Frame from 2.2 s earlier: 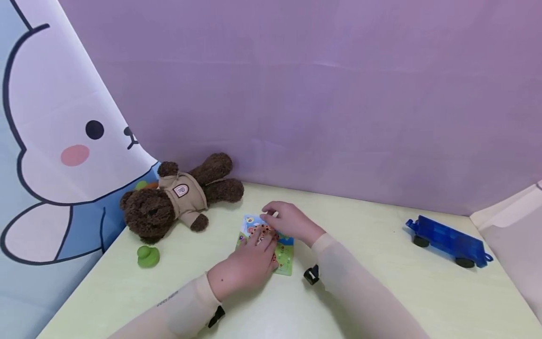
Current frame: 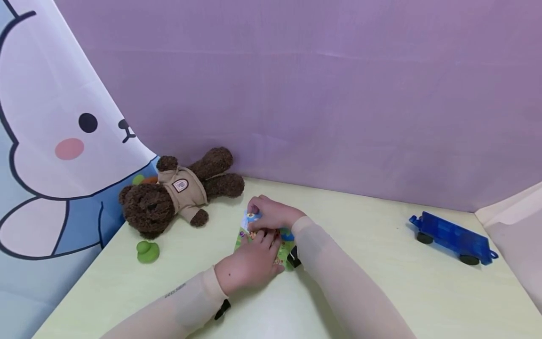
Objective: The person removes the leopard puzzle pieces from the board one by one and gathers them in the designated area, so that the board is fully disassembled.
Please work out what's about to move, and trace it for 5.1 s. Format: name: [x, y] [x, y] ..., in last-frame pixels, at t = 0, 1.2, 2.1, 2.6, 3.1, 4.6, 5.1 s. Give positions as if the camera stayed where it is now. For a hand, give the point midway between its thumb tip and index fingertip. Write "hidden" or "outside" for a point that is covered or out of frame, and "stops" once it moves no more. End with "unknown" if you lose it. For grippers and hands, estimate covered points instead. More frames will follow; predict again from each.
puzzle piece with bee and leopard ear: [252, 222] [252, 220] [265, 206] [293, 193] [320, 202] [318, 227] [319, 226]
right hand: [247, 222] [249, 215] [263, 200] [294, 186] [318, 195] [312, 217] [308, 210]

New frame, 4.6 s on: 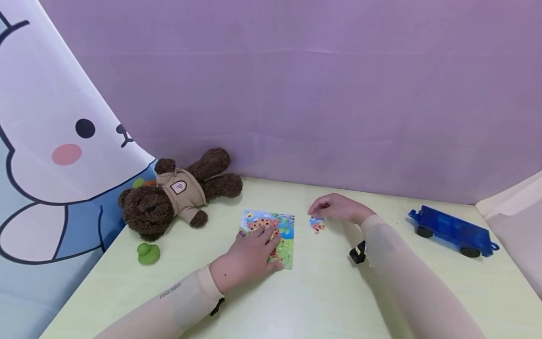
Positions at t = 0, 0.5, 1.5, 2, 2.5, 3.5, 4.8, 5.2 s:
puzzle piece with spotted leopard forehead: [268, 223] [268, 223] [268, 223] [268, 223] [265, 222] [263, 220] [270, 215] [286, 199]
right hand: [311, 215] [306, 208] [271, 218] [261, 220] [260, 222] [258, 221] [266, 208] [280, 195]

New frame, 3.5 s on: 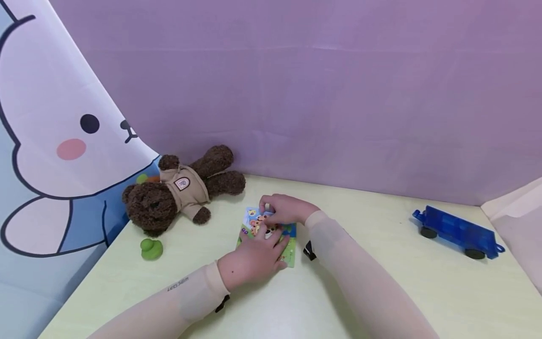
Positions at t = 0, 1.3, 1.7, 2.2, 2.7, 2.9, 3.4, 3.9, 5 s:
puzzle piece with spotted leopard forehead: [266, 218] [273, 213] [289, 198] [322, 197] [342, 208] [344, 210] [346, 221] [342, 225] [342, 226]
right hand: [261, 219] [269, 206] [283, 193] [316, 191] [337, 204] [340, 206] [341, 217] [336, 221] [335, 218]

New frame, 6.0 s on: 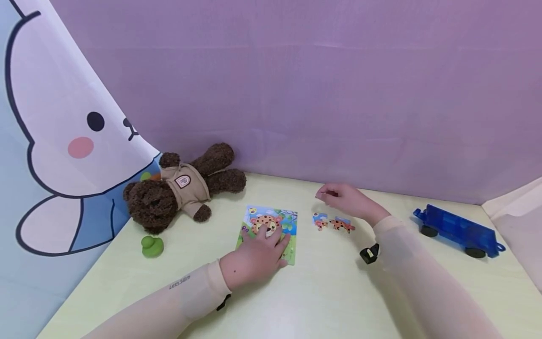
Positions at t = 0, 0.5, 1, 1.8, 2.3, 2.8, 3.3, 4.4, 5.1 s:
right hand: [316, 197] [293, 204] [278, 219] stops

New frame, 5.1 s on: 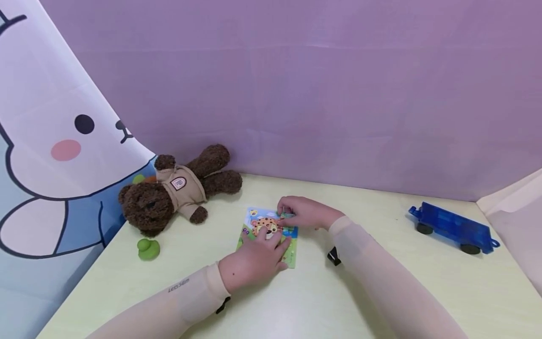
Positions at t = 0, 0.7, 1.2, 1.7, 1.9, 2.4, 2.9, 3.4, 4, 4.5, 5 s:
leopard puzzle board: [268, 237] [268, 237] [269, 237] [257, 232] stops
blue and green puzzle piece: [287, 218] [296, 209] [324, 209] [357, 215] [365, 221] [367, 228] stops
left hand: [288, 254] [288, 253] [285, 252] [274, 246] stops
right hand: [277, 221] [287, 208] [316, 204] [350, 209] [358, 215] [359, 223] [357, 225] [356, 226] [356, 215] [310, 199] [256, 205]

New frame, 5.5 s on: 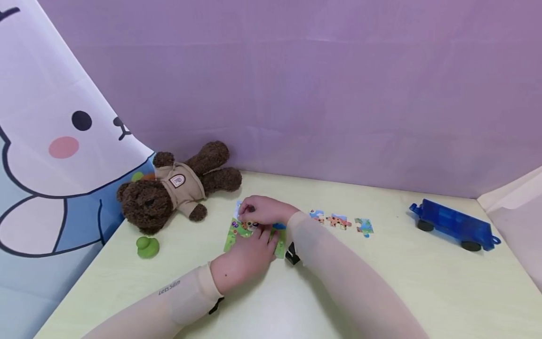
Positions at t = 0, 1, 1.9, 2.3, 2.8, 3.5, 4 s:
green flowered puzzle piece: [241, 226] [241, 224] [241, 222] [240, 220] [249, 211] [299, 201] [313, 223]
right hand: [237, 217] [238, 219] [236, 220] [234, 219] [246, 206] [293, 196] [307, 218]

